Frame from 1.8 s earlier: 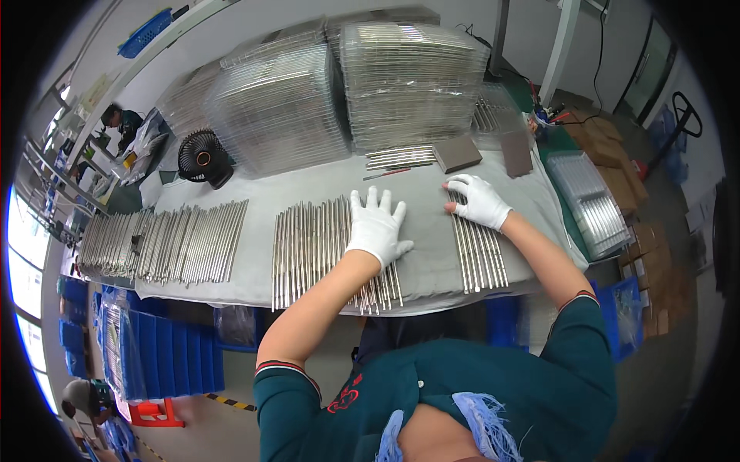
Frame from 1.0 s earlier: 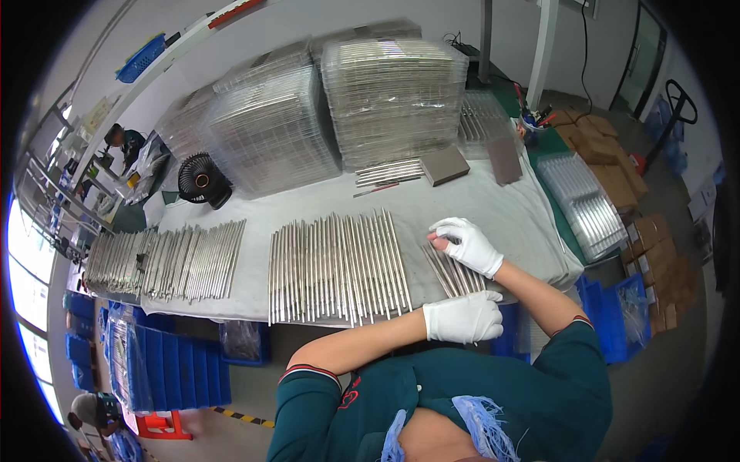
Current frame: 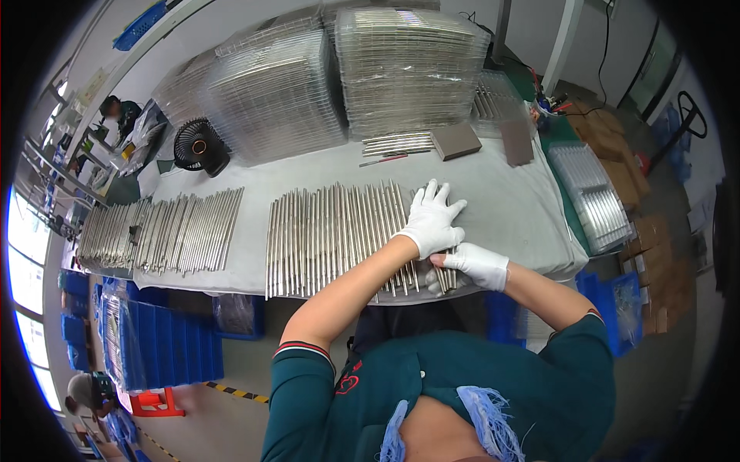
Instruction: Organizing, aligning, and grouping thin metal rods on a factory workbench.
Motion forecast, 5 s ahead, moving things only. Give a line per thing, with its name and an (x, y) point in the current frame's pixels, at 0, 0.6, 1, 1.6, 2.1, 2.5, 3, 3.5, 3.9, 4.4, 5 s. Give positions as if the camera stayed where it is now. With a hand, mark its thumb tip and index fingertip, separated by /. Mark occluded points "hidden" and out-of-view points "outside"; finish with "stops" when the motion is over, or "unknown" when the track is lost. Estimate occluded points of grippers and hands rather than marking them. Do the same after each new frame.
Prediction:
wide row of metal rods: (339, 240) (346, 245) (362, 244) (371, 239) (401, 236) (403, 236) (409, 230) (412, 227) (410, 231) (414, 230) (379, 235)
left hand: (457, 233)/(459, 201) (384, 240)/(367, 199) (362, 254)/(350, 209) (367, 256)/(356, 212) (438, 317)/(453, 266) (450, 311)/(468, 261) (486, 313)/(508, 273) (476, 311)/(499, 278) (453, 308)/(477, 269) (413, 316)/(423, 267) (359, 256)/(336, 212)
right hand: (429, 252)/(426, 265) (425, 262)/(413, 218) (421, 258)/(404, 223) (382, 257)/(368, 219) (434, 240)/(421, 206) (404, 130)/(386, 145) (436, 141)/(419, 153) (450, 143)/(423, 152) (443, 152)/(422, 159) (458, 155)/(435, 158) (400, 240)/(381, 202)

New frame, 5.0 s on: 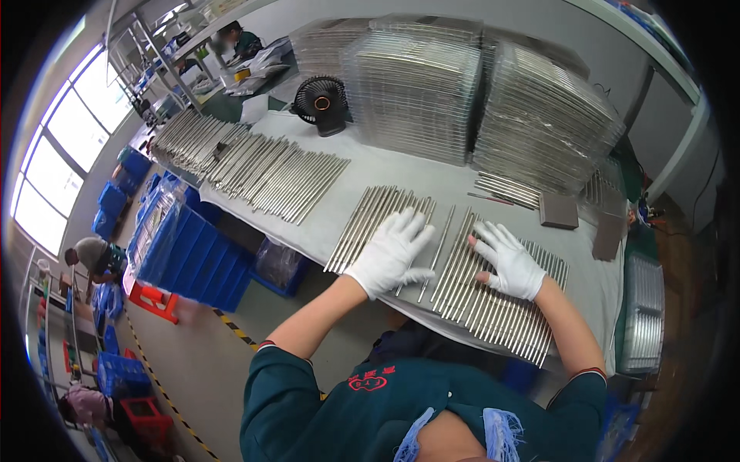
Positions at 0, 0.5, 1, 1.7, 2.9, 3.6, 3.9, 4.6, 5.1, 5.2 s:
wide row of metal rods: (457, 263) (449, 262) (472, 270) (452, 263) (436, 258) (448, 268) (452, 272) (471, 281) (477, 281) (477, 282)
left hand: (430, 274)/(428, 225) (379, 218)/(363, 201) (417, 237)/(391, 204) (372, 232)/(373, 204) (408, 327)/(423, 272) (445, 338)/(463, 291) (481, 354)/(504, 313) (474, 350)/(500, 313) (473, 348)/(496, 312) (468, 353)/(492, 315)
right hand: (474, 277)/(471, 234) (478, 311)/(471, 272) (536, 327)/(535, 285) (478, 310)/(472, 269) (430, 158)/(401, 177) (496, 164)/(466, 174) (512, 187)/(472, 198) (566, 201)/(529, 210) (582, 218)/(547, 224) (583, 224)/(548, 227)

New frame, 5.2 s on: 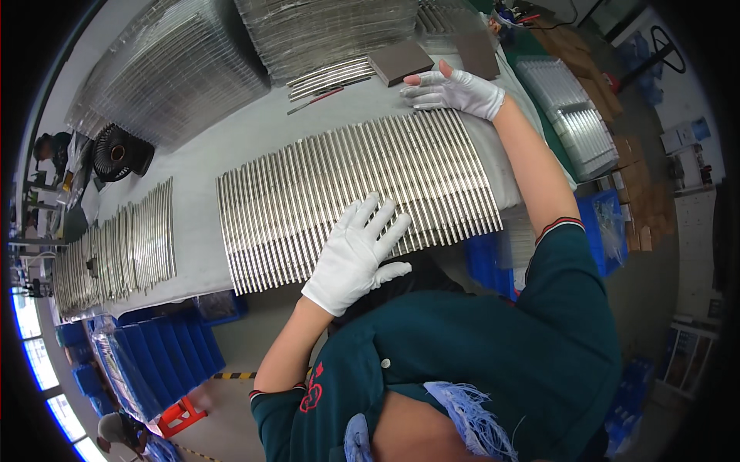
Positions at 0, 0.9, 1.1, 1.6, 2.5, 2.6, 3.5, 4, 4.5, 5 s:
wide row of metal rods: (356, 194) (346, 201) (344, 200) (341, 202) (326, 202) (326, 202) (326, 202) (324, 199) (347, 199) (352, 200)
brown sanding block: (476, 53) (476, 53) (476, 53) (476, 53) (478, 42) (476, 40) (418, 116) (513, 45) (512, 48) (505, 49)
left hand: (403, 266)/(400, 213) (274, 206)/(235, 195) (275, 207)/(236, 196) (346, 284)/(300, 218) (305, 286)/(251, 235) (307, 288)/(255, 234) (230, 258)/(221, 220) (221, 201)/(213, 176) (257, 163)/(244, 135) (279, 160)/(261, 126)
right hand: (441, 60)/(405, 85) (437, 200)/(408, 152) (434, 202)/(403, 153) (402, 94)/(403, 46) (463, 59)/(486, 29) (464, 61)/(487, 32) (431, 138)/(426, 90) (503, 54)/(526, 43) (503, 57)/(523, 48) (498, 57)/(520, 47)

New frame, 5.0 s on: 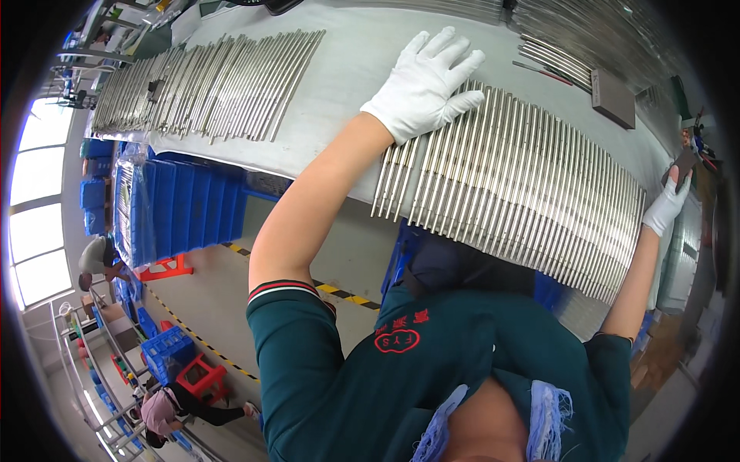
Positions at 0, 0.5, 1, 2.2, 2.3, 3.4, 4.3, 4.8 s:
left hand: (484, 100)/(477, 52) (444, 83)/(438, 31) (515, 119)/(516, 71) (518, 127)/(523, 79) (568, 165)/(581, 121) (567, 161)/(573, 114) (607, 200)/(619, 158) (561, 176)/(574, 130)
right hand: (674, 165)/(688, 169) (672, 161)/(685, 166) (674, 165)/(688, 172) (672, 161)/(687, 169) (672, 159)/(685, 166) (675, 160)/(677, 158) stops

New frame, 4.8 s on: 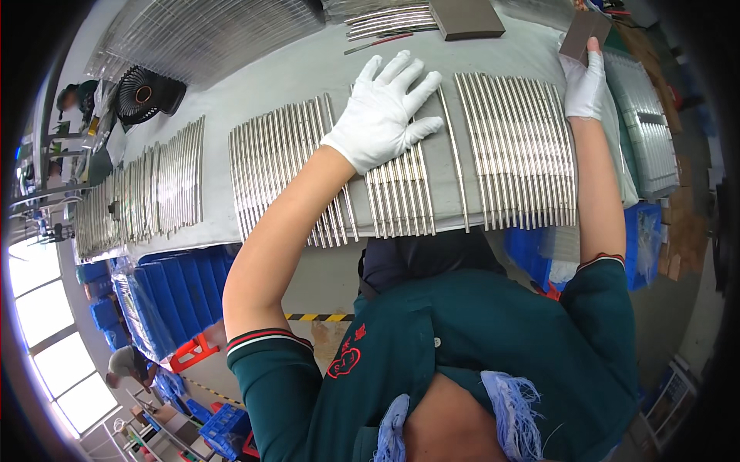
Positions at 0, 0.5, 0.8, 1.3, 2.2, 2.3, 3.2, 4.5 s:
wide row of metal rods: (405, 164) (422, 161) (417, 159) (421, 160) (417, 160) (415, 159) (404, 162) (379, 160)
brown sanding block: (584, 36) (585, 38) (582, 41) (586, 41) (586, 42) (587, 44) (594, 48) (581, 35)
left hand: (441, 125)/(435, 73) (494, 126)/(491, 75) (477, 122)/(472, 71) (531, 133)/(530, 87) (531, 137)/(531, 91) (518, 137)/(517, 90) (517, 172)/(526, 132) (543, 246)/(565, 212)
right hand: (593, 41)/(581, 32) (595, 42)/(586, 32) (596, 43)/(582, 32) (606, 46)/(586, 27) (605, 50)/(587, 33) (606, 50)/(587, 34) (614, 48)/(599, 35) (597, 44)/(578, 30)

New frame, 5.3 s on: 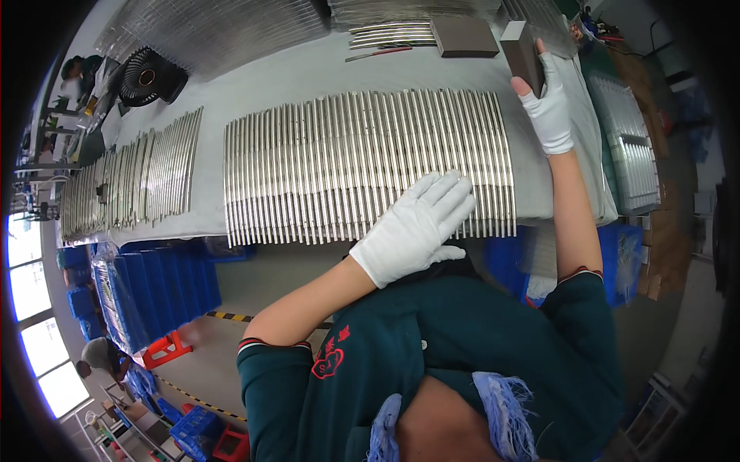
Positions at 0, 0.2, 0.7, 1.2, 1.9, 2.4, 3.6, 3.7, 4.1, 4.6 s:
brown sanding block: (523, 55) (453, 101) (456, 104) (410, 146) (436, 131) (450, 126) (431, 135) (420, 139) (409, 148) (536, 49)
left hand: (458, 253)/(471, 199) (411, 233)/(427, 192) (430, 253)/(435, 212) (438, 258)/(438, 218) (438, 259)/(435, 218) (442, 261)/(438, 220) (438, 260)/(437, 220) (438, 261)/(436, 220) (435, 259)/(433, 222) (434, 255)/(439, 200)
right hand: (514, 73)/(540, 41) (452, 142)/(455, 71) (465, 122)/(471, 79) (442, 153)/(411, 119) (462, 149)/(439, 108) (472, 139)/(446, 102) (452, 151)/(427, 107) (453, 150)/(426, 109) (438, 162)/(406, 122) (535, 60)/(558, 42)

